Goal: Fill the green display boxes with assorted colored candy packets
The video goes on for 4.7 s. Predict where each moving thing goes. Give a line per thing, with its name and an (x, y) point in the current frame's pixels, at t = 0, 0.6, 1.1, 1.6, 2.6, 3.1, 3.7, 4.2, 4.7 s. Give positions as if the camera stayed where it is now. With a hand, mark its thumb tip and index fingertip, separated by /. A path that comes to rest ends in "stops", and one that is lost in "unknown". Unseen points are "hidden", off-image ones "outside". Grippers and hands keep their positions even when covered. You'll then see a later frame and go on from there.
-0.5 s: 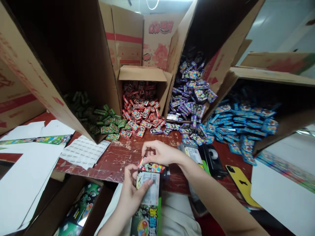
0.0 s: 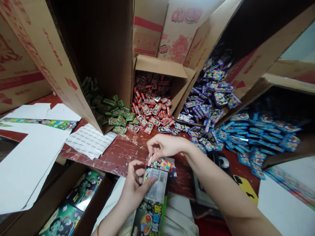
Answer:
green and black candy box: (151, 203) (144, 197) (139, 191) (165, 220) (164, 226) (166, 235) (164, 231) (155, 209) (154, 207)
green candy packet: (120, 130) (120, 130) (133, 128) (180, 170) hidden hidden hidden hidden hidden
left hand: (154, 177)/(141, 166) (144, 174)/(140, 172) (140, 168)/(131, 163) (170, 185)/(157, 169) (160, 184)/(155, 177) (159, 190)/(159, 185) (161, 187)/(161, 186) (162, 169)/(159, 172) (163, 169)/(158, 171)
right hand: (150, 165)/(152, 158) (133, 146)/(139, 148) (140, 128)/(140, 129) (175, 160)/(173, 157) (171, 184)/(169, 182) (168, 194)/(169, 189) (171, 185)/(169, 187) (164, 158)/(165, 156) (162, 157)/(162, 149)

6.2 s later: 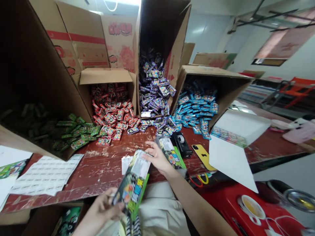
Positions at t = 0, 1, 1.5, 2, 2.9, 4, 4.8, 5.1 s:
green and black candy box: (133, 184) (130, 211) (128, 212) (126, 214) (129, 209) (119, 182) (235, 134) hidden
left hand: (122, 197)/(122, 189) (124, 174)/(124, 175) (125, 178)/(124, 176) (120, 182)/(120, 179) (132, 179)/(126, 175) (123, 175)/(112, 159) unknown
right hand: (142, 155)/(146, 144) (138, 176)/(146, 163) (130, 174)/(135, 157) (127, 179)/(131, 159) (135, 171)/(134, 162) (125, 175)/(128, 178) (232, 137)/(231, 132) (206, 134)/(203, 131)

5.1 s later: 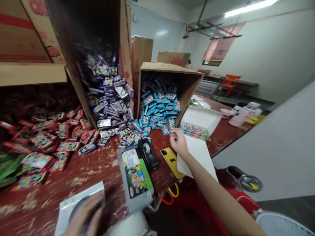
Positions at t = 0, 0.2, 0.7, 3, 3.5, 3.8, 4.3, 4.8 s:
green and black candy box: (136, 172) (134, 169) (129, 176) outside outside outside outside outside
blue candy packet: hidden hidden hidden hidden hidden (160, 132) (63, 192) outside
left hand: (107, 207)/(106, 190) (142, 213)/(146, 191) (126, 208)/(121, 193) unknown
right hand: (169, 137)/(166, 133) (128, 158)/(126, 152) (127, 167)/(132, 162) outside/(90, 235) (155, 134)/(159, 133) (159, 125)/(162, 125) (71, 203)/(79, 173) (56, 235)/(62, 214)

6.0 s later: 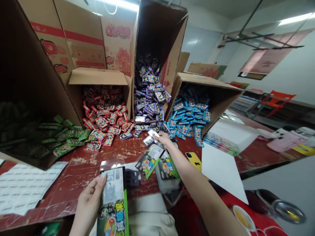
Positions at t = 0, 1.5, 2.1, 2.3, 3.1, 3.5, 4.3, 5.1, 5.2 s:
green and black candy box: (112, 205) (102, 207) (104, 234) outside (89, 211) (103, 233) outside outside outside
red candy packet: hidden (119, 132) (113, 176) (100, 184) hidden hidden hidden hidden hidden
green candy packet: hidden hidden hidden hidden (87, 143) (109, 178) (106, 189) hidden hidden
left hand: (106, 177)/(109, 175) (93, 184)/(98, 183) (101, 197)/(104, 190) (98, 198)/(104, 191) (78, 189)/(85, 187) (99, 193)/(103, 189) (98, 196)/(97, 189) (95, 199)/(95, 193) (92, 199)/(91, 194)
right hand: (151, 135)/(155, 136) (120, 136)/(121, 132) (101, 176)/(102, 173) (98, 193)/(96, 182) (86, 139)/(88, 133) (104, 177)/(104, 172) (110, 194)/(115, 183) (107, 197)/(113, 184) (104, 198)/(108, 188)

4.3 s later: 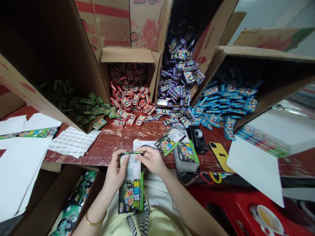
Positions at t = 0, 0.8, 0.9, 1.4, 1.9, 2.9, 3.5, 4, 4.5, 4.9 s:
green and black candy box: (131, 184) (129, 184) (129, 184) (127, 187) (129, 187) (132, 182) (132, 183) (130, 185) (132, 184) (134, 159)
left hand: (127, 157)/(125, 152) (125, 158)/(124, 155) (123, 158)/(121, 154) (120, 156)/(120, 154) (125, 157)/(126, 158) (137, 151)/(136, 153) (138, 151)/(136, 153) (138, 159)/(131, 156) (139, 165)/(131, 149) (112, 156)/(107, 147)
right hand: (136, 158)/(139, 151) (134, 158)/(138, 151) (132, 158)/(135, 153) (126, 154)/(126, 153) (130, 154)/(131, 154) (136, 141)/(134, 134) (138, 142)/(135, 132) (133, 153)/(135, 138) (136, 151)/(136, 141) (155, 170)/(156, 147)

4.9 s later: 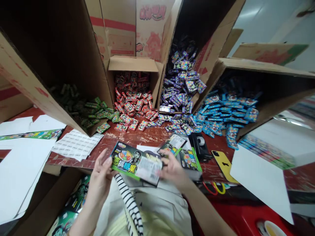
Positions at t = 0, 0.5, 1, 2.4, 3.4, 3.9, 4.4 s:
green and black candy box: (137, 165) (150, 189) (148, 187) (152, 196) (150, 185) (300, 136) (278, 147)
left hand: (115, 160)/(110, 151) (149, 171)/(139, 159) (143, 163)/(139, 155) (158, 169)/(153, 164) (144, 163)/(136, 149) unknown
right hand: (157, 176)/(158, 152) (159, 151)/(165, 142) (158, 162)/(167, 152) (164, 161)/(165, 157) (155, 164)/(153, 168) (299, 148)/(301, 147) (257, 145)/(256, 140)

